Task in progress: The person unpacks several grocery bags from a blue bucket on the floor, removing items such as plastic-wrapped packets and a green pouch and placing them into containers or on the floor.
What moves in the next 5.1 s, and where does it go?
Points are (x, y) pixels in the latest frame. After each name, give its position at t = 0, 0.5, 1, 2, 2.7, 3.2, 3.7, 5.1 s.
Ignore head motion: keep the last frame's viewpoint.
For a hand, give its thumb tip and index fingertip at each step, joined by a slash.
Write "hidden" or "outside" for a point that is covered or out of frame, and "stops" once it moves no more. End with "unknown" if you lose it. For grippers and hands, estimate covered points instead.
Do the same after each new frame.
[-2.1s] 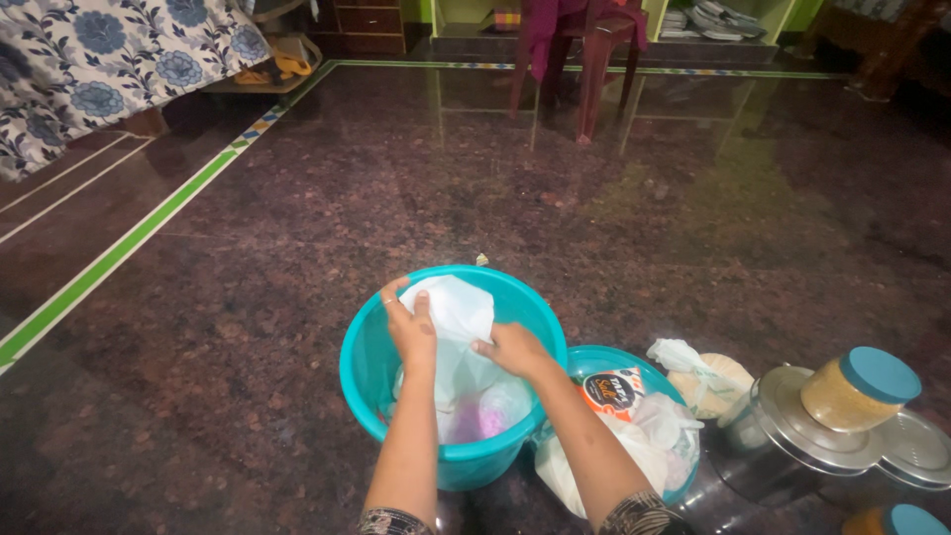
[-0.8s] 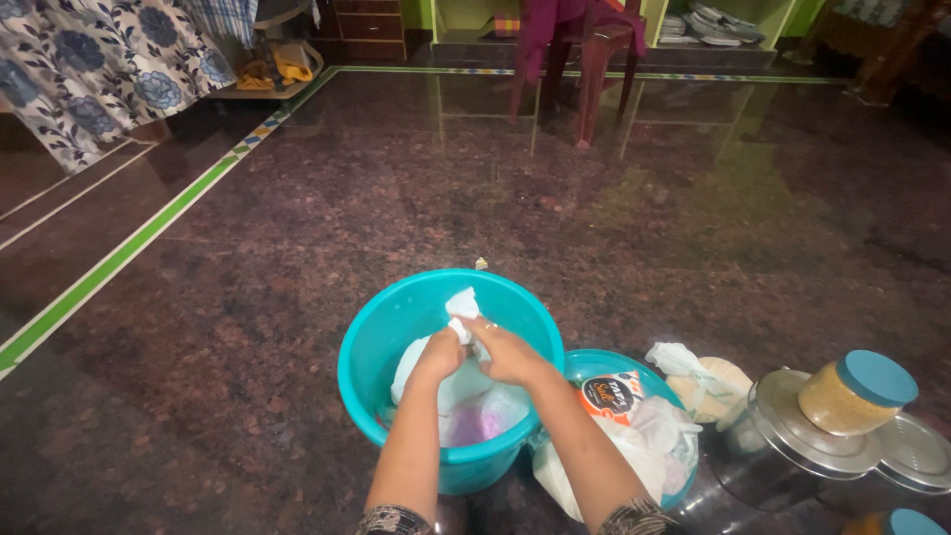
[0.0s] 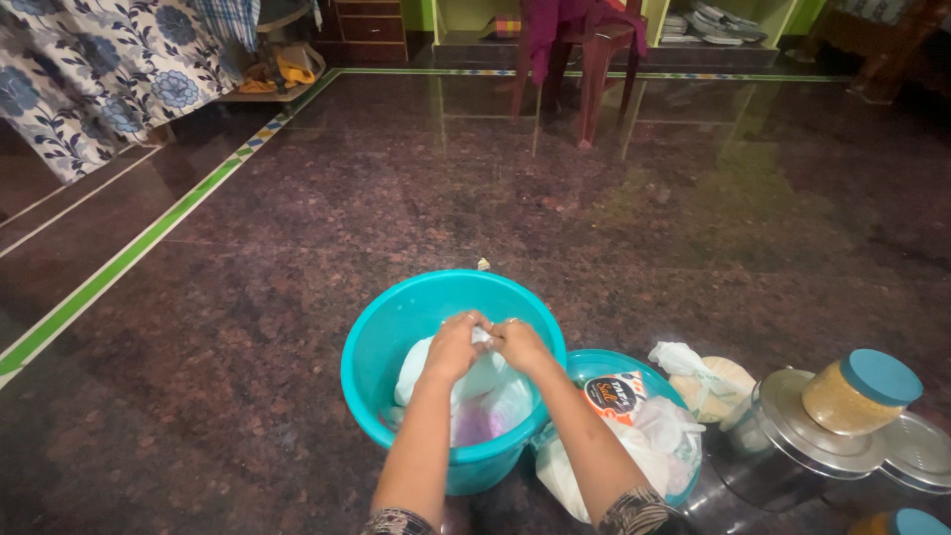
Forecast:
left hand: (491, 345)/(484, 326) (477, 347)/(467, 345) (454, 331)/(447, 326) (455, 326)/(450, 319) (456, 342)/(453, 338) (450, 331)/(453, 331) (454, 327)/(456, 328) (441, 315)/(441, 298)
right hand: (484, 341)/(490, 335) (490, 336)/(493, 321) (479, 357)/(466, 323) (478, 354)/(473, 346) (474, 341)/(478, 335) (478, 325)/(479, 323) (479, 325)/(480, 321) (466, 333)/(473, 297)

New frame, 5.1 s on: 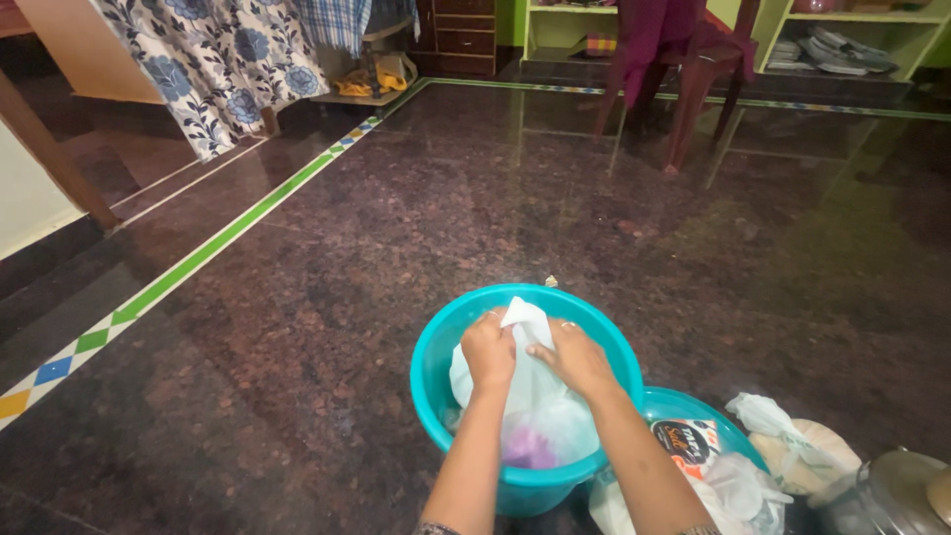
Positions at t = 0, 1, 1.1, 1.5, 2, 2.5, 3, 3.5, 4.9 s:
full white plastic bag: (510, 369) (525, 342) (528, 338) (586, 326) (792, 358) (770, 434) (745, 469) (727, 471) (749, 489)
translucent carrier bag with pink packet: (538, 438) (538, 438) (538, 438) (538, 438) (538, 438) (538, 438) (538, 438) (538, 438) (532, 390)
left hand: (507, 327)/(509, 311) (496, 283)/(497, 263) (500, 269)/(499, 255) (560, 245)/(568, 221) (757, 259)/(775, 233) (750, 359)/(740, 343) (719, 408)/(706, 409) (667, 421)/(663, 413) (507, 363)/(494, 345)
right hand: (530, 349)/(541, 314) (567, 314)/(567, 319) (568, 317)/(554, 330) (610, 322)/(553, 325) (816, 366)/(741, 344) (821, 427)/(758, 412) (772, 434)/(747, 421) (726, 433)/(728, 396) (600, 387)/(585, 361)

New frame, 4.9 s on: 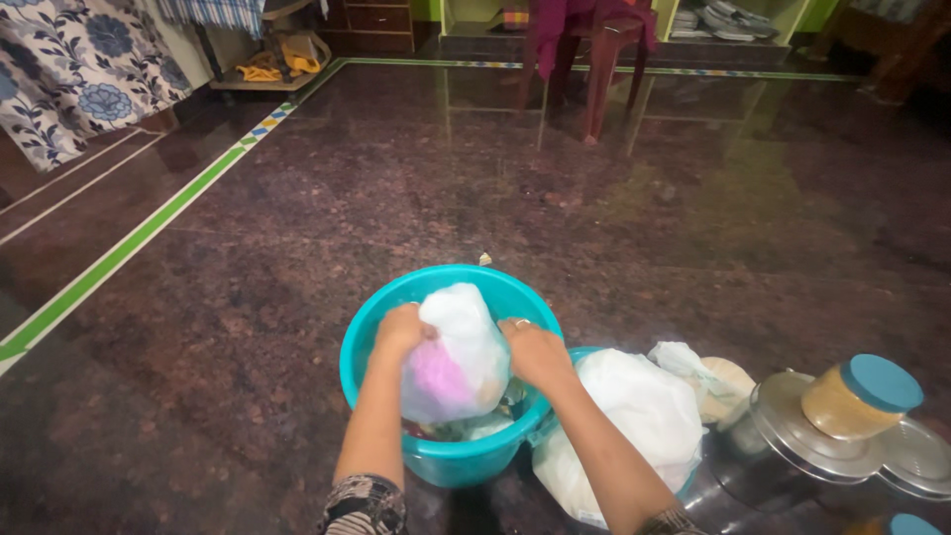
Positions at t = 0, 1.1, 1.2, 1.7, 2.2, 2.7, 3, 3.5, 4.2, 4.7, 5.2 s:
translucent carrier bag with pink packet: (450, 357) (463, 318) (478, 312) (653, 302) (863, 396) (856, 447) (763, 425) (723, 418) (699, 410) (703, 353) (681, 326)
small white bag with green print: hidden hidden hidden hidden outside outside outside outside outside (710, 443) (707, 394)
left hand: (432, 336)/(418, 321) (431, 295)/(449, 293) (445, 291)/(460, 287) (642, 309)/(622, 271) (777, 369)/(756, 310) (760, 384)/(745, 336) (712, 367)/(688, 324) (639, 363)/(685, 339) (659, 301)/(670, 299) (662, 296)/(660, 291) (636, 279)/(638, 265)
right hand: (517, 345)/(502, 323) (489, 356)/(508, 286) (500, 345)/(524, 278) (608, 333)/(641, 297) (764, 442)/(813, 398) outside outside outside outside (748, 433)/(721, 412) (747, 399)/(717, 378)

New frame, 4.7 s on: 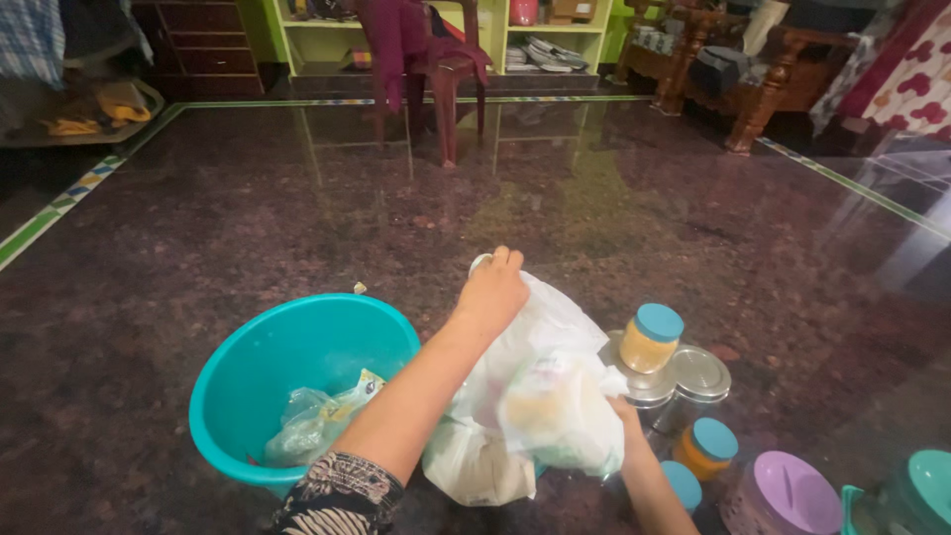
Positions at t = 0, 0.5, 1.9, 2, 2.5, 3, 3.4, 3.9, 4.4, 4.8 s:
translucent carrier bag with pink packet: (528, 334) (506, 311) (485, 320) (478, 324) (497, 318) (480, 315) (468, 315) (560, 401) (613, 466) (627, 466)
small white bag with green print: (565, 413) (560, 372) (561, 320) (554, 319) (501, 335) (479, 339) (468, 328) (561, 386) (616, 467) (622, 463)
left hand: (506, 294)/(505, 290) (481, 283)/(482, 270) (496, 283)/(495, 262) (486, 295)/(487, 265) (491, 294)/(493, 279) (456, 297)/(452, 272) (441, 273)/(428, 244) (547, 295)/(545, 258) (604, 404)/(604, 377) (607, 403)/(608, 381)
right hand: (600, 397)/(580, 385) (598, 369)/(575, 357) (597, 321)/(584, 303) (586, 317)/(585, 299) (457, 324)/(461, 311) (448, 345)/(464, 308) (542, 345)/(549, 316) (662, 344)/(667, 330) (685, 437)/(684, 416) (715, 435)/(716, 431)

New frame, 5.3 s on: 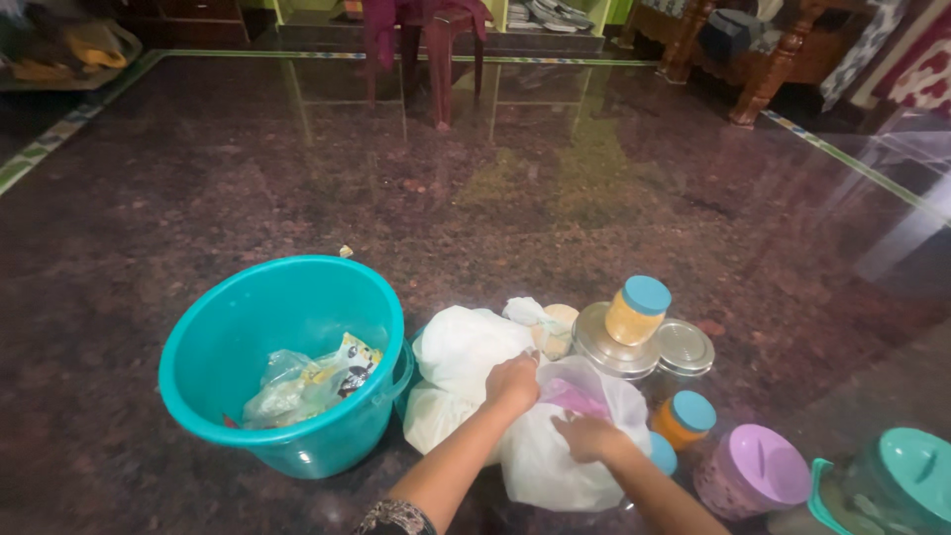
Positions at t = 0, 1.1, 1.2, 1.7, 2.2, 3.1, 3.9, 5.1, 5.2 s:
translucent carrier bag with pink packet: (572, 434) (511, 424) stops
blue plastic bucket: (284, 363) (284, 363) (284, 363) (284, 363) (284, 363) (297, 383) (287, 398) (270, 407) (269, 407)
left hand: (530, 383)/(536, 359) (459, 356)/(471, 330) (416, 333)/(425, 313) (243, 338)/(248, 339) (245, 357)/(248, 358) (267, 414)/(270, 416) (280, 370)/(279, 378) (301, 370)/(307, 363) (314, 389)/(317, 373)
right hand: (571, 441)/(552, 415) (526, 398)/(529, 374) (506, 382)/(511, 361) (347, 323)/(352, 311) (360, 349)/(361, 345) (352, 349)/(338, 334) (377, 335)/(366, 285) (352, 341)/(338, 286) (352, 340)/(339, 284)

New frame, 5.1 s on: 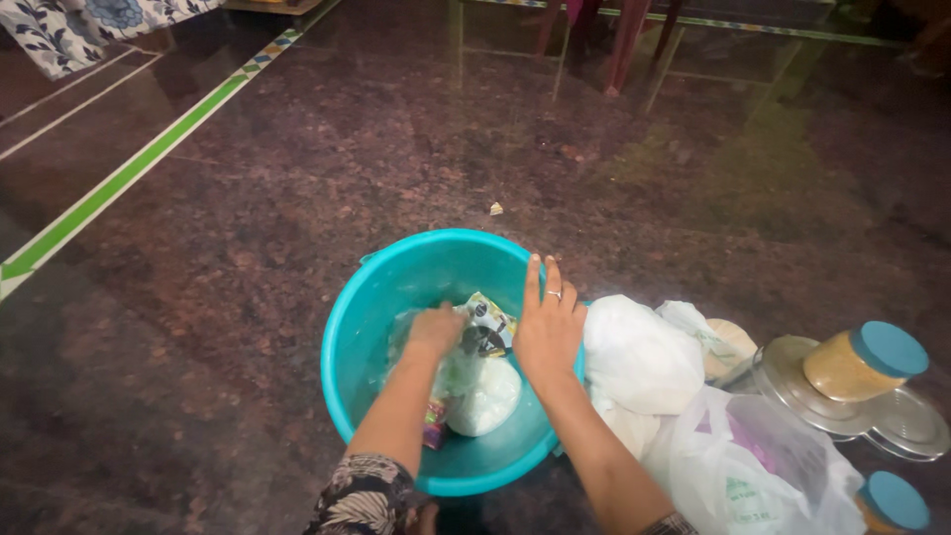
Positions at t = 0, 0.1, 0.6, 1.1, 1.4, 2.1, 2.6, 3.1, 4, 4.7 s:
translucent carrier bag with pink packet: (758, 468) (758, 468) (758, 468) (758, 468) (758, 468) (758, 468) (758, 468) (758, 468) (806, 513) (787, 511)
clear plastic packet of grain: (416, 336) (416, 336) (443, 340) (460, 292) (482, 280) (547, 265) (829, 314) outside (784, 467) hidden
blue plastic bucket: (452, 361) (451, 361) (452, 358) (450, 344) (451, 336) (449, 334) (430, 327) (445, 327) stops
left hand: (456, 324)/(461, 319) (465, 346)/(469, 331) (439, 321)/(447, 308) (446, 277)/(460, 256) (471, 271)/(479, 245) (394, 246)/(396, 216) (399, 265)/(386, 228) (642, 319)/(650, 305) (712, 400)/(717, 392) (787, 442)/(783, 429)
right hand: (534, 316)/(539, 257) (535, 315)/(539, 256) (536, 311)/(541, 253) (473, 297)/(497, 241) (473, 296)/(510, 225) (549, 262)/(565, 234) (798, 317)/(825, 294) (901, 390)/(948, 369) (730, 461)/(725, 439) (693, 453)/(695, 461)

